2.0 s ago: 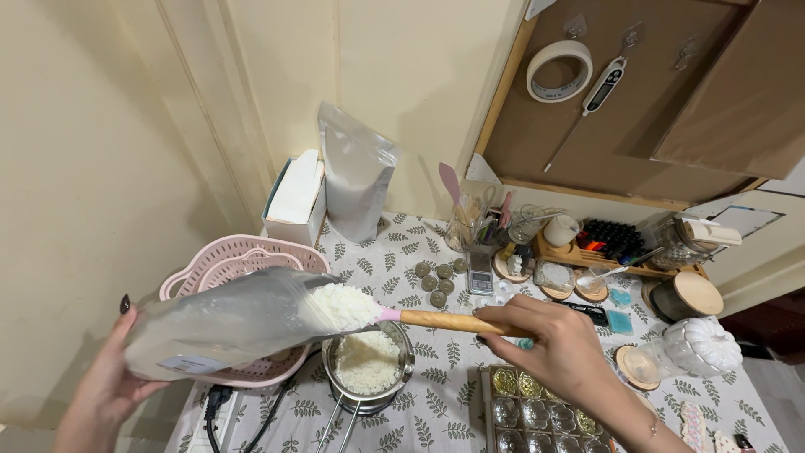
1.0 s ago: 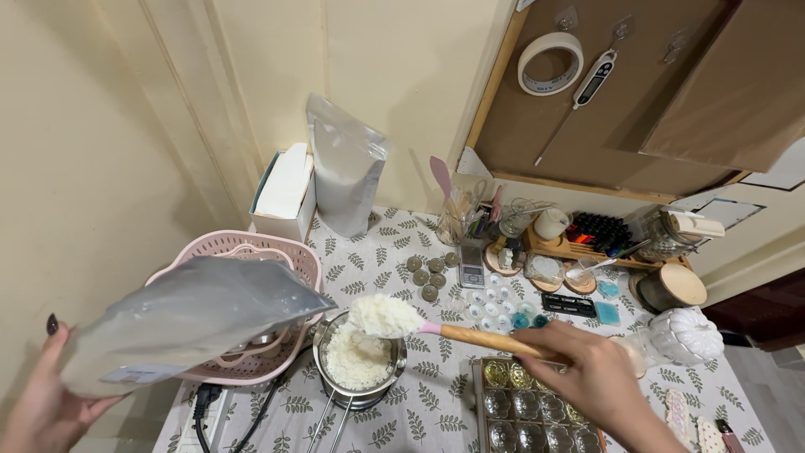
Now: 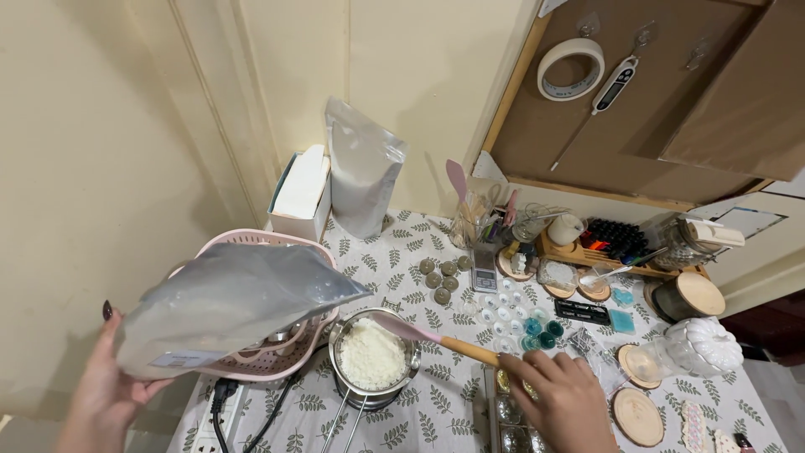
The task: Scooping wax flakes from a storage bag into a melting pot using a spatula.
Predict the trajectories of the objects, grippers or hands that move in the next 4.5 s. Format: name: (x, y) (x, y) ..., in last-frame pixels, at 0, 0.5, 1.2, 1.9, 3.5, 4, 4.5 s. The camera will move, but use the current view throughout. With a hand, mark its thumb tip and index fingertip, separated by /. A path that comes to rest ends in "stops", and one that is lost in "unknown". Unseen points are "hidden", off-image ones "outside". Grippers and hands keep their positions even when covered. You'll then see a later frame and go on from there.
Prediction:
silver resealable wax bag: (226, 308) (228, 302) (225, 272) (187, 233) (529, 299) (511, 336) (493, 373)
pink spatula with wooden handle: (458, 346) (464, 360) (496, 229) (499, 171) (490, 209) stops
left hand: (114, 316)/(143, 320) (117, 316)/(158, 318) (180, 295)/(226, 279) (226, 287)/(248, 283) (538, 339)/(505, 309) unknown
right hand: (511, 380)/(504, 351) (524, 396)/(519, 373) (489, 266)/(487, 256) (485, 185)/(489, 180) (551, 364)/(543, 344) unknown

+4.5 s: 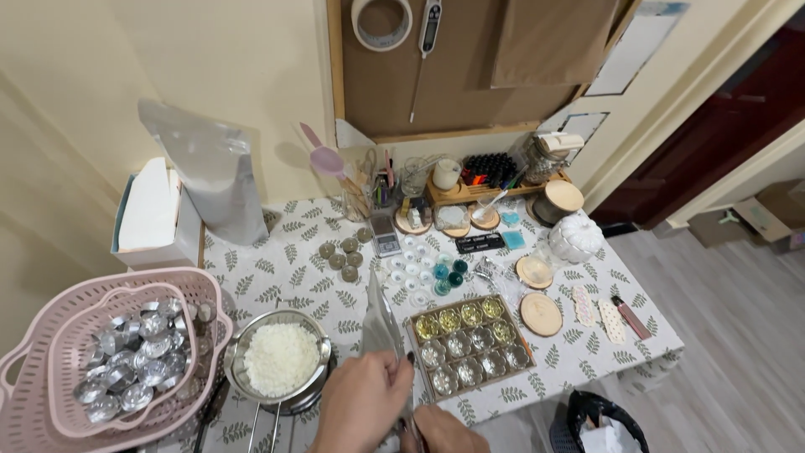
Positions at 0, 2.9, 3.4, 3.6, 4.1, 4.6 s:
silver resealable wax bag: (381, 340) (388, 377) (391, 383) (394, 372) (392, 352) (391, 353)
left hand: (407, 365)/(394, 388) (399, 322)/(389, 349) (393, 333)/(378, 343) (393, 332)/(375, 345) (378, 336)/(374, 340) (383, 357)/(372, 368)
right hand: (412, 436)/(419, 441) (427, 422)/(428, 417) (403, 302)/(373, 299) (392, 294)/(380, 297) (399, 298)/(379, 298) (409, 289)/(383, 296)

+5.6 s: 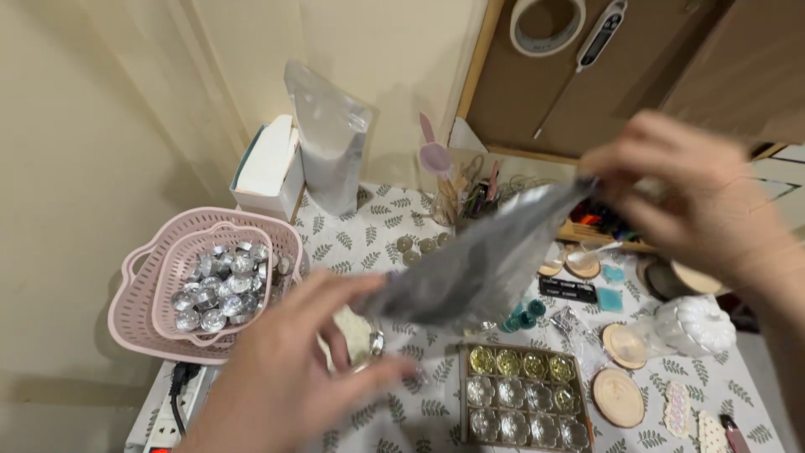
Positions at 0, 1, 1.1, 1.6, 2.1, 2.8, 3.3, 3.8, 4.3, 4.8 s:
silver resealable wax bag: (484, 264) (392, 151) (392, 159) (394, 151) (386, 161) stops
left hand: (399, 360)/(377, 307) (376, 76)/(378, 74) (375, 83)/(375, 80) (364, 92)/(363, 86) (255, 261)/(260, 243) (223, 364)/(221, 325) (215, 380)/(241, 381) (350, 336)/(336, 300) (358, 318)/(376, 300) (402, 331)/(390, 289)
right hand: (600, 202)/(578, 184) (433, 141)/(435, 141) (427, 149)/(429, 147) (436, 140)/(439, 128) (440, 210)/(426, 207) (438, 312)/(418, 305) (473, 344)/(433, 351) (503, 302)/(483, 295) (542, 276)/(501, 270) (533, 275)/(502, 272)

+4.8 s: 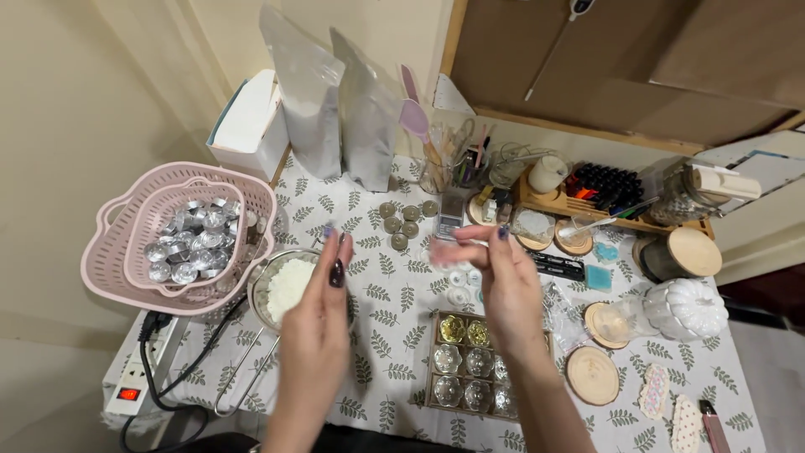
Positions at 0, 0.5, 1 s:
left hand: (338, 286)/(332, 242) (400, 262)/(393, 213) (470, 265)/(462, 214)
right hand: (490, 234)/(459, 231) (423, 291)/(409, 249) (474, 274)/(447, 243)

